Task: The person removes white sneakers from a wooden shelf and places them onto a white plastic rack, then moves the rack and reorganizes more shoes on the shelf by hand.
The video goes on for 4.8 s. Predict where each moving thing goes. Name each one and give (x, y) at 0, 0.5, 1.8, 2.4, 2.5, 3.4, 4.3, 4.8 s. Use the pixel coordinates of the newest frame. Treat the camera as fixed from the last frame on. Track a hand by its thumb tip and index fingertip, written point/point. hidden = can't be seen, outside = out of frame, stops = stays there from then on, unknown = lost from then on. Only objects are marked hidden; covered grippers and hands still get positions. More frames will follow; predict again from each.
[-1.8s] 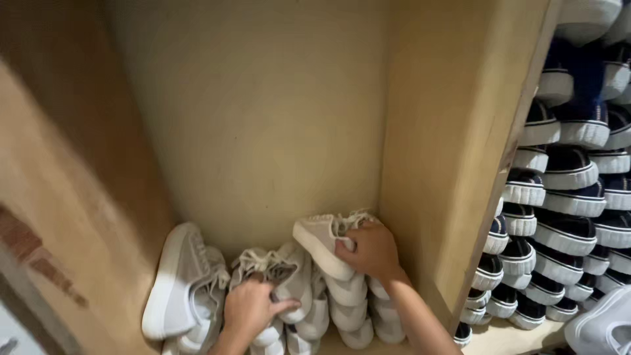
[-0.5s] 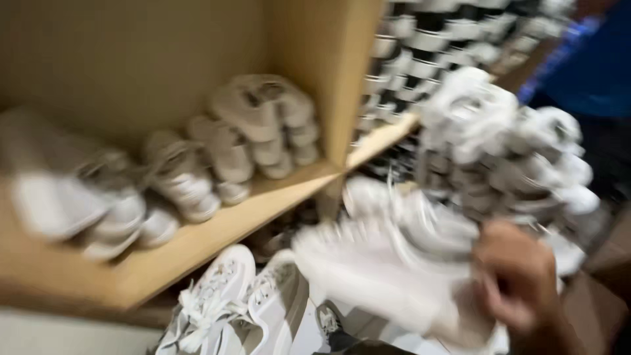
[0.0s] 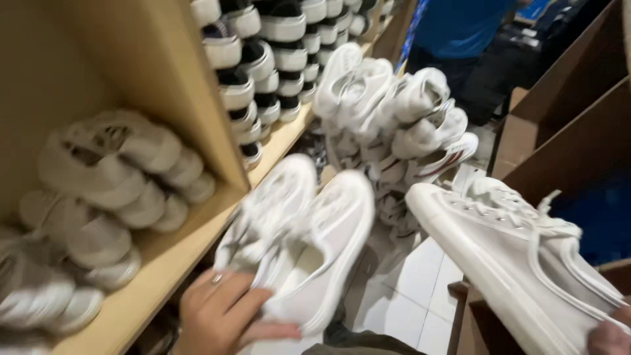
pair of white lace-up sneakers: (291, 242) (364, 46) (359, 65) (359, 64) (358, 64) (357, 65) (356, 65) (358, 54)
pair of white lace-up sneakers: (518, 256) (533, 181) (440, 54) (430, 69) (429, 70) (418, 72) (421, 77) (425, 81)
left hand: (305, 340)/(265, 304) (377, 107)/(344, 86) (356, 119)/(357, 95) (357, 118)/(358, 95) (357, 118)/(358, 95) (358, 123)/(369, 94) (359, 126)/(370, 92) (373, 104)/(383, 77)
right hand: (589, 309)/(598, 306) (614, 242)/(604, 256) (440, 72)/(454, 92) (420, 79)/(435, 98) (415, 79)/(430, 97) (430, 79)/(429, 76) (455, 91)/(464, 76) (519, 193)/(497, 195)

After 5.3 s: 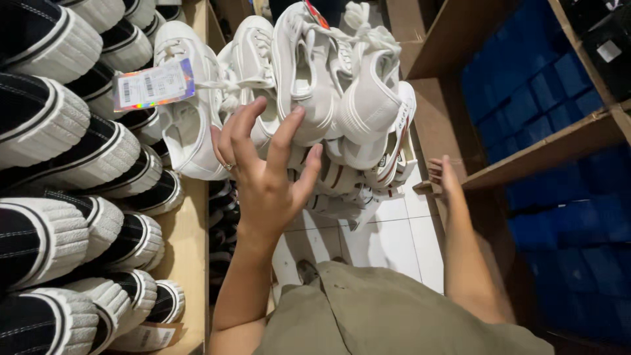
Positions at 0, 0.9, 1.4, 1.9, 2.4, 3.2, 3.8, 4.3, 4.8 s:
pair of white lace-up sneakers: (337, 79) (337, 79) (337, 79) (331, 73) (341, 39) (235, 63) (239, 67) (245, 67) (245, 91)
left hand: (316, 147)/(302, 119) (329, 145)/(301, 102) (393, 176)/(416, 100) (381, 139)/(387, 86) (388, 91)/(342, 23) (317, 109)/(259, 80) (338, 100)/(316, 90) (324, 107)/(293, 108) (315, 127)/(290, 135)
right hand: (449, 157)/(427, 163) (414, 151)/(388, 162) (413, 148)/(383, 167) (409, 142)/(390, 162) (409, 147)/(386, 154) (410, 150)/(384, 159) (407, 142)/(389, 158) (416, 148)/(388, 150) (428, 158)/(408, 156)

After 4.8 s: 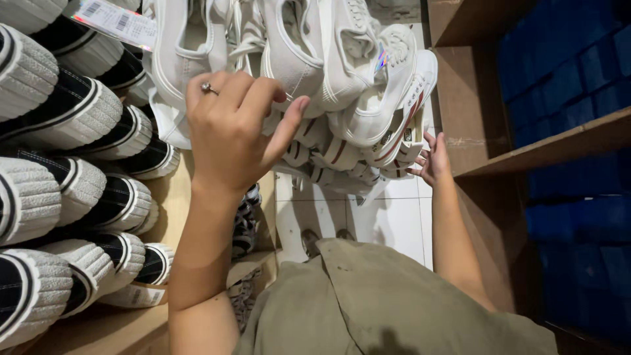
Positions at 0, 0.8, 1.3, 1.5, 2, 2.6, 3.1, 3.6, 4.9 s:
left hand: (305, 100)/(277, 107) (354, 234)/(346, 233) (318, 269)/(313, 268) (330, 289)/(325, 292) (322, 319)/(320, 317) outside outside outside outside
right hand: (444, 138)/(423, 135) (445, 151)/(428, 149) (436, 158)/(424, 156) (425, 190)/(416, 193) (425, 263)/(425, 266) (419, 304)/(421, 305) (407, 301)/(407, 303) (418, 303)/(418, 303) (418, 281)/(415, 281)

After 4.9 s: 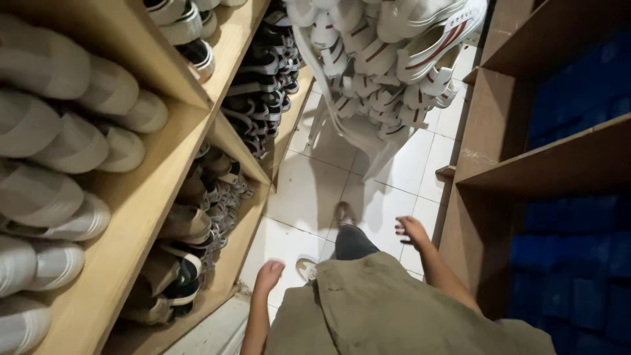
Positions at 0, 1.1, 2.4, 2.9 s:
white sneaker with red stripes: (442, 44) (447, 43) (457, 21) (457, 15)
left hand: (287, 265)/(288, 267) (405, 112)/(389, 103) (426, 73)/(395, 69) (428, 66)/(397, 59)
right hand: (396, 220)/(394, 222) (456, 85)/(441, 88) (439, 80)/(424, 92) (437, 78)/(425, 82)

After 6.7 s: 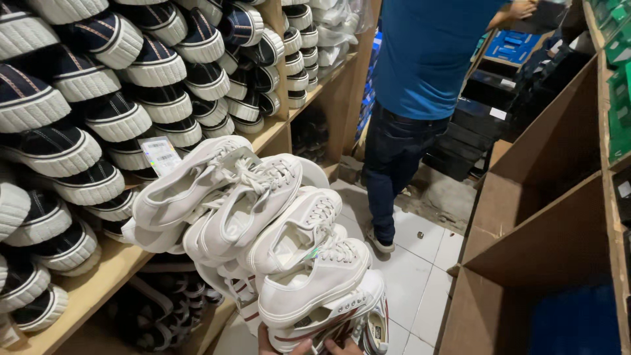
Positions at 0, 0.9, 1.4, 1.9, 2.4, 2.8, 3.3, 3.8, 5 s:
left hand: (312, 346)/(276, 314) (309, 343)/(278, 326) (315, 345)/(278, 321) (319, 345)/(277, 320) (323, 354)/(279, 319) outside/(280, 321) outside/(281, 322) outside/(283, 321) outside/(276, 327)
right hand: (322, 338)/(336, 335) (320, 339)/(324, 342) (323, 336)/(323, 342) (329, 342)/(329, 335) (333, 343)/(332, 342) (337, 343)/(335, 341) (340, 344)/(343, 343) (344, 347)/(336, 344) (339, 343)/(339, 337)

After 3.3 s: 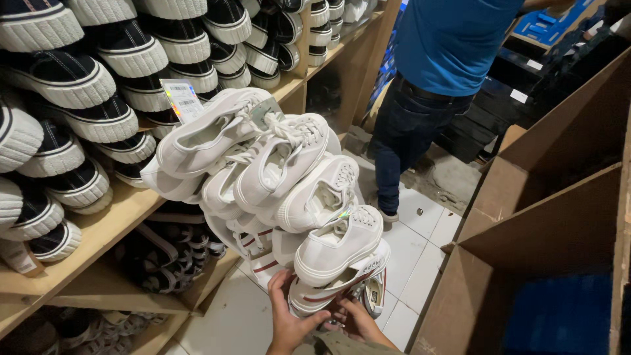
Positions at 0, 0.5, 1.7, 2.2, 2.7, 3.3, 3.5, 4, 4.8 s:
white sneaker with red stripes: (341, 283) (342, 283) (329, 288) (333, 289) (333, 289) (331, 288) (332, 289) (332, 291) (333, 296)
left hand: (327, 318)/(287, 278) (331, 320)/(289, 278) (311, 321)/(281, 282) (317, 326)/(286, 281) (317, 320)/(290, 284) (312, 314)/(287, 277) (309, 314)/(284, 277) (321, 321)/(293, 286) (330, 328)/(293, 286)
right hand: (338, 303)/(341, 303) (342, 306)/(334, 303) (338, 303)/(337, 297) (344, 305)/(336, 302) (337, 313)/(336, 301) (331, 311)/(341, 315) (335, 312)/(332, 312) (330, 311)/(334, 303) (327, 307)/(333, 298)

